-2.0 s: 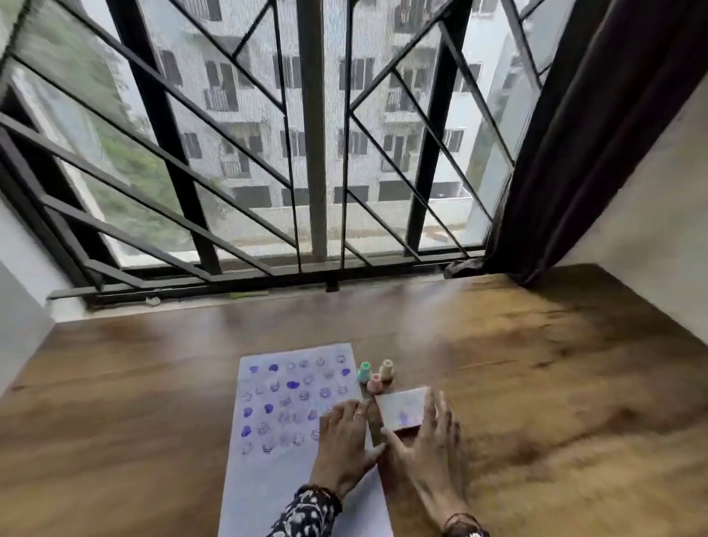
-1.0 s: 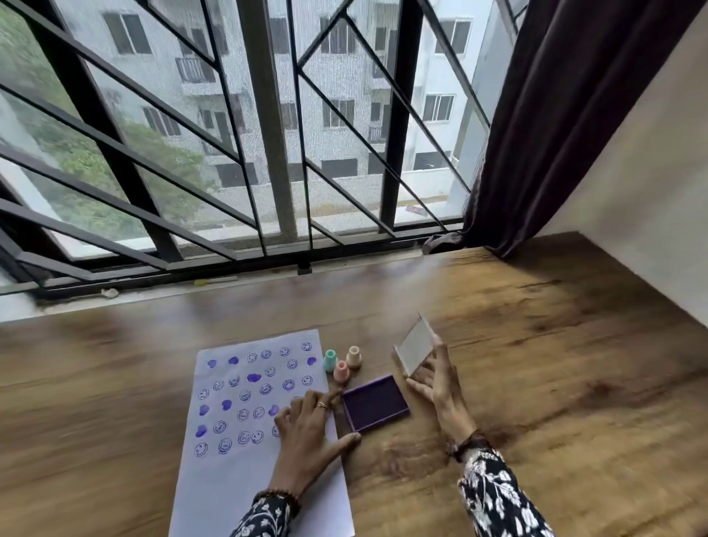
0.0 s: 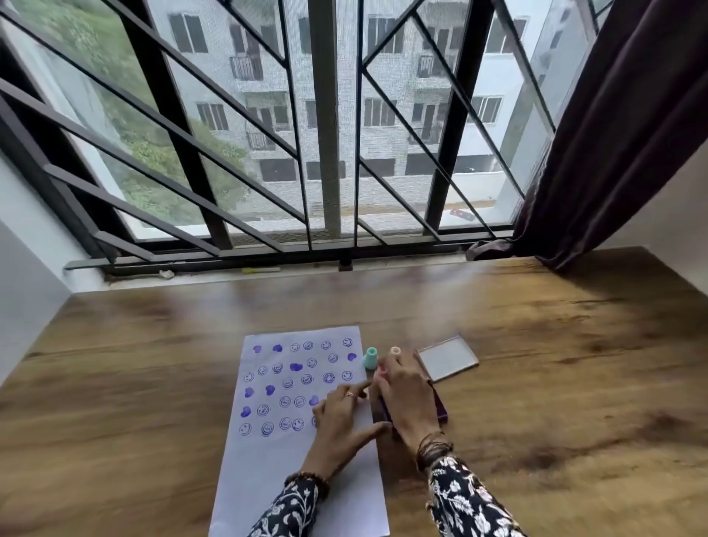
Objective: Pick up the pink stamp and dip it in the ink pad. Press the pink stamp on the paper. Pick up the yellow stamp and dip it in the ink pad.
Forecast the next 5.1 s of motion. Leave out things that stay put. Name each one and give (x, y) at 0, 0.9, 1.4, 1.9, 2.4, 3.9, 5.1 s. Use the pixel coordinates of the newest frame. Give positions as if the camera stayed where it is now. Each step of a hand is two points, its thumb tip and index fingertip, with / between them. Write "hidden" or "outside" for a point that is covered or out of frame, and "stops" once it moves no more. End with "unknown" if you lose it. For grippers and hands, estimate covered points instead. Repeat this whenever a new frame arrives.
pink stamp: (379, 374) (428, 394) (428, 407) (415, 381) (400, 400) (361, 406) (420, 389)
left hand: (391, 420)/(372, 376) (386, 398)/(387, 387) (387, 397)/(371, 369) (399, 434)/(377, 386) (394, 433)/(379, 384) (317, 455)/(304, 398) (374, 378)/(378, 362)
right hand: (376, 366)/(379, 360) (436, 395)/(415, 397) (435, 407)/(430, 401) (408, 374)/(413, 374) (394, 394)/(396, 394) (341, 414)/(350, 401) (418, 384)/(411, 384)

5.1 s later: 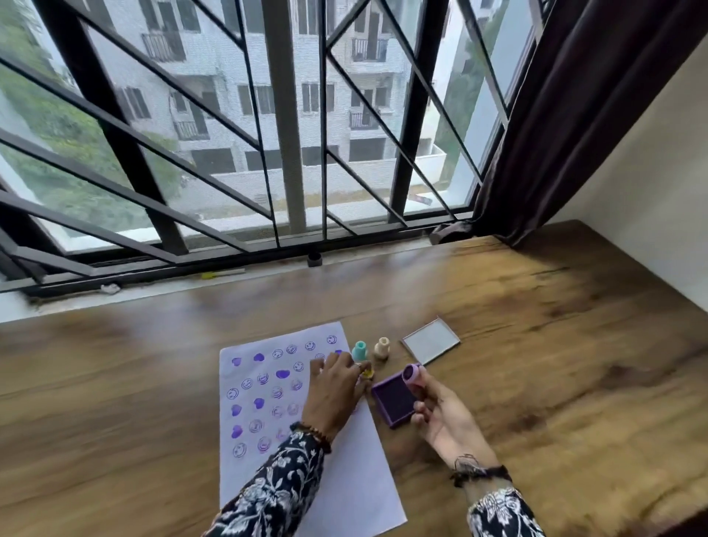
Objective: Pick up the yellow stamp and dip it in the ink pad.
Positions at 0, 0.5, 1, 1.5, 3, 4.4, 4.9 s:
pink stamp: (413, 375) (406, 372) (397, 364) (376, 367) hidden (374, 362) (374, 362)
pale yellow stamp: (382, 348) (382, 348) (382, 348) (382, 348) (400, 364) (451, 341) (410, 397)
yellow smiley stamp cap: (367, 373) (366, 358) (381, 366) hidden hidden hidden hidden
yellow stamp cap with red heart: hidden hidden hidden hidden (392, 365) (390, 397) (390, 396)
left hand: (367, 371)/(368, 355) (372, 360)/(369, 348) (386, 370)/(394, 365) (378, 376)/(376, 362) (406, 372)/(396, 353) (395, 400)/(390, 391) (394, 398)/(392, 391)
right hand: (414, 371)/(407, 372) (410, 371)/(402, 369) (393, 365)/(392, 354) (371, 361)/(380, 364) (406, 360)/(396, 367) (435, 335)/(444, 341) (401, 393)/(407, 392)

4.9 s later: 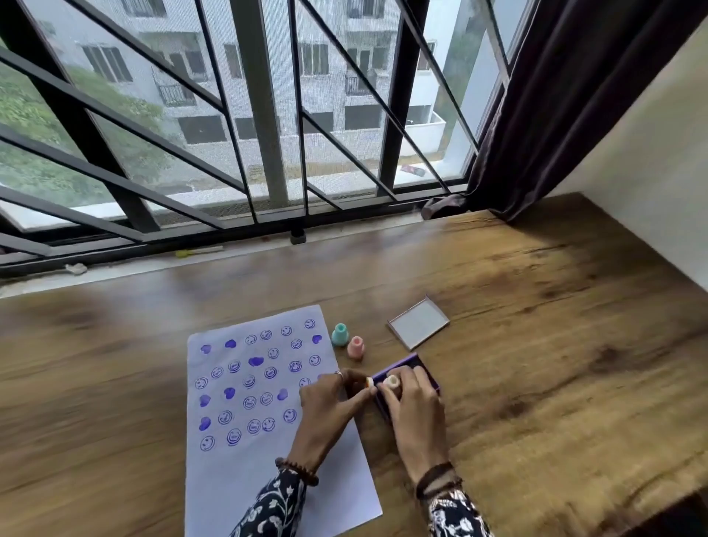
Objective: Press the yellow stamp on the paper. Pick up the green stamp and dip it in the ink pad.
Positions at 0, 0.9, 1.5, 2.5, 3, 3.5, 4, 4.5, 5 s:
pale yellow stamp: (392, 384) (315, 427) (248, 455) (220, 452) (214, 450) (251, 425) (355, 376) (376, 348) (379, 346)
green stamp: (340, 334) (340, 334) (340, 334) (340, 334) (340, 334) (340, 334) (340, 334) (341, 334) (342, 313)
yellow stamp cap with red heart: (371, 384) (214, 465) (172, 472) (172, 471) (165, 452) (230, 429) hidden hidden hidden
left hand: (374, 387)/(372, 379) (220, 472)/(224, 455) (180, 482)/(185, 451) (197, 489)/(193, 439) (165, 469)/(182, 442) (227, 441)/(240, 418) (355, 390)/(352, 379) (344, 347)/(333, 324) (339, 321)/(333, 310)
right hand: (382, 381)/(389, 380) (316, 418)/(306, 423) (238, 452)/(244, 446) (200, 459)/(212, 449) (211, 453)/(209, 442) (245, 441)/(241, 419) (354, 369)/(355, 362) (358, 320)/(374, 319) (346, 313)/(344, 303)

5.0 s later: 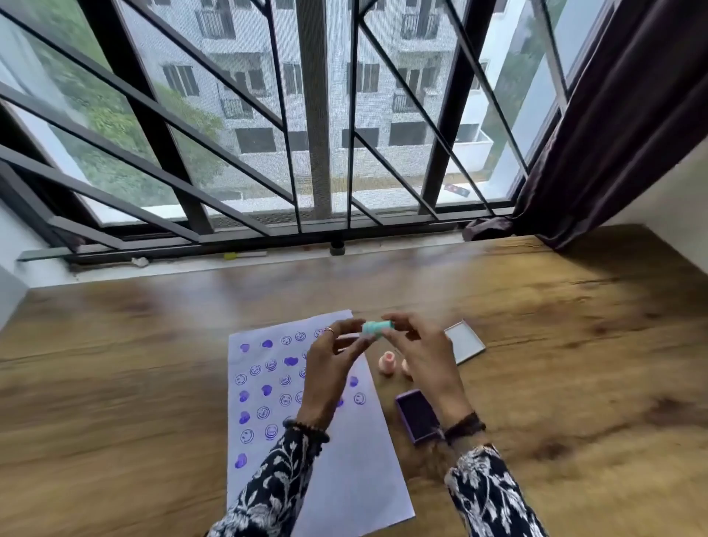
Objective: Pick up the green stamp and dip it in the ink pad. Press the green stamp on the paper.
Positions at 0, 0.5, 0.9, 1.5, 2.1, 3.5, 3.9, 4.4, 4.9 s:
green stamp: (377, 328) (431, 355) (442, 386) (454, 353) (422, 397) (262, 453) (278, 445) (382, 414) (427, 405)
yellow-green stamp cap: hidden (376, 371) (372, 388) (374, 388) (374, 388) (374, 388) (374, 388) (374, 388) (372, 382)
left hand: (373, 335)/(369, 324) (385, 384)/(383, 364) (386, 398)/(380, 376) (421, 435)/(404, 383) (419, 434)/(404, 385) (242, 503)/(241, 427) (242, 501)/(243, 426) (304, 426)/(306, 401) (380, 383)/(378, 375)
right hand: (381, 328)/(380, 318) (436, 347)/(422, 356) (450, 381)/(439, 383) (443, 349)/(452, 340) (408, 396)/(427, 390) (248, 450)/(255, 435) (258, 446)/(274, 438) (391, 410)/(377, 411) (435, 402)/(427, 397)

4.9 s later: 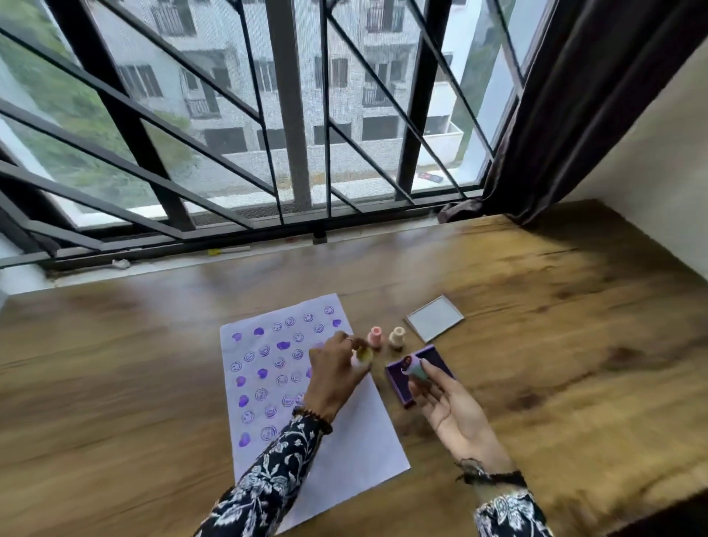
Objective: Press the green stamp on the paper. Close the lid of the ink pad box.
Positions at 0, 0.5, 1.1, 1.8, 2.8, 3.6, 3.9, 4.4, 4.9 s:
white ink pad lid: (435, 318) (435, 318) (435, 318) (433, 316) (455, 330) (427, 375) (418, 376) (421, 373) (423, 372)
purple ink pad: (418, 374) (418, 374) (418, 374) (418, 374) (437, 384) (417, 372) stops
green stamp: (414, 368) (391, 349) (388, 341) (383, 346) stops
yellow-green stamp cap: (363, 355) (376, 350) hidden hidden hidden hidden hidden hidden hidden
left hand: (370, 356)/(367, 348) (379, 359)/(382, 343) (387, 355)/(382, 341) (378, 363)/(357, 350) (416, 402)/(411, 346) (411, 403)/(386, 369) (403, 403)/(384, 369) (411, 403)/(387, 368) (415, 397)/(392, 359)
right hand: (420, 364)/(413, 360) (392, 351)/(393, 337) (390, 329)/(391, 335) (433, 328)/(443, 314) (465, 333)/(461, 307) (409, 393)/(415, 387) (400, 399)/(412, 375) (408, 396)/(422, 357) (408, 393)/(429, 353)

